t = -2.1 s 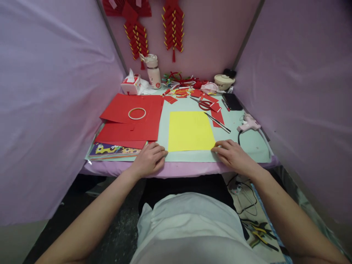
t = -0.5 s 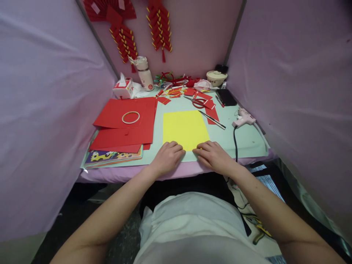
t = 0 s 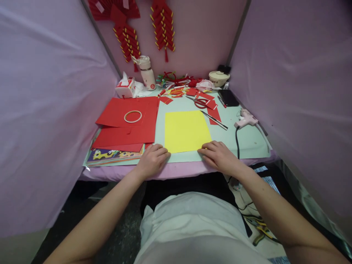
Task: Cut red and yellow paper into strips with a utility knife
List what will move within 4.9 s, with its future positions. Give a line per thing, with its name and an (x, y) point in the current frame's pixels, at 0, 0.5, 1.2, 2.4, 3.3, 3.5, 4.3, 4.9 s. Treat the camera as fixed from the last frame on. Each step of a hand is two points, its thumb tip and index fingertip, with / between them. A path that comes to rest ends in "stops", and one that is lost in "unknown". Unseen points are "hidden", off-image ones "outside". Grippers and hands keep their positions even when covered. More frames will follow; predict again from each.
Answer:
slim utility knife: (215, 120) (215, 120) (215, 120) (215, 120) (215, 120) (223, 139) (225, 152) (224, 151)
left hand: (166, 155)/(171, 156) (159, 159)/(166, 157) (191, 161)/(191, 149) (168, 160)/(165, 151) (166, 159)/(165, 148) (186, 164)/(190, 152) (208, 169)/(211, 144) (209, 169)/(211, 146)
right hand: (204, 156)/(198, 153) (219, 154)/(215, 152) (195, 159)/(190, 151) (214, 156)/(214, 150) (221, 126)/(220, 125) (229, 146)/(226, 141) (235, 160)/(225, 152) (236, 158)/(226, 150)

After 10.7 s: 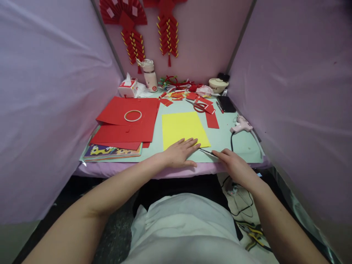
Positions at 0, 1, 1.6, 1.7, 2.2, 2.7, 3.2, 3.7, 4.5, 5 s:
slim utility knife: (211, 153) (209, 153) (208, 155) (207, 154) (205, 154) (203, 155) (202, 154) (200, 155) (198, 154) (197, 154)
left hand: (196, 167)/(200, 145) (188, 171)/(195, 148) (184, 170)/(192, 147) (182, 171)/(190, 148) unknown
right hand: (224, 160)/(211, 152) (225, 161)/(210, 153) (225, 162)/(209, 154) (225, 163)/(209, 153) (220, 161)/(205, 154) (219, 163)/(203, 156) (215, 161)/(200, 153) (215, 162)/(199, 154) (210, 161)/(197, 153) (210, 161)/(196, 153)

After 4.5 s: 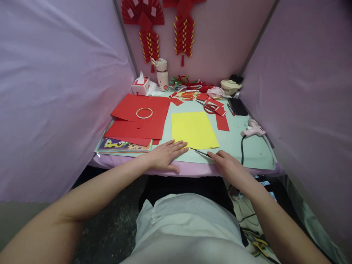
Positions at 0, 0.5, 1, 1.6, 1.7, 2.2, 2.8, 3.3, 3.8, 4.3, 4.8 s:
slim utility knife: (207, 155) (206, 154) (204, 155) (206, 155) (206, 155) (204, 155) (202, 157) (200, 156) (198, 157) (201, 154) (200, 153)
right hand: (220, 162)/(207, 153) (219, 162)/(205, 154) (219, 164)/(203, 154) (219, 162)/(207, 153) (218, 162)/(206, 153) (218, 162)/(204, 154) (219, 164)/(202, 155) (214, 164)/(199, 154) (214, 166)/(198, 156) (214, 160)/(201, 152) (210, 159)/(198, 151)

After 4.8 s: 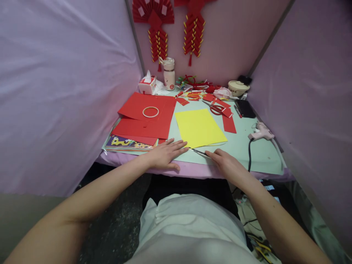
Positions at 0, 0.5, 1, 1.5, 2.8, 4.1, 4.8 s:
slim utility knife: (206, 154) (204, 156) (203, 156) (203, 156) (203, 154) (198, 155) (208, 141)
thin yellow paper strip: (206, 146) (206, 146) (207, 150) (207, 151) (208, 145) (209, 111) hidden
left hand: (181, 171)/(189, 149) (181, 171)/(189, 149) (181, 172)/(189, 149) (182, 167)/(189, 148) (188, 150)/(189, 151) (194, 94)/(194, 96) (175, 91)/(173, 90)
right hand: (217, 160)/(205, 152) (217, 163)/(203, 154) (218, 164)/(202, 155) (217, 164)/(202, 156) (211, 159)/(201, 153) (216, 163)/(201, 155) (220, 148)/(210, 142)

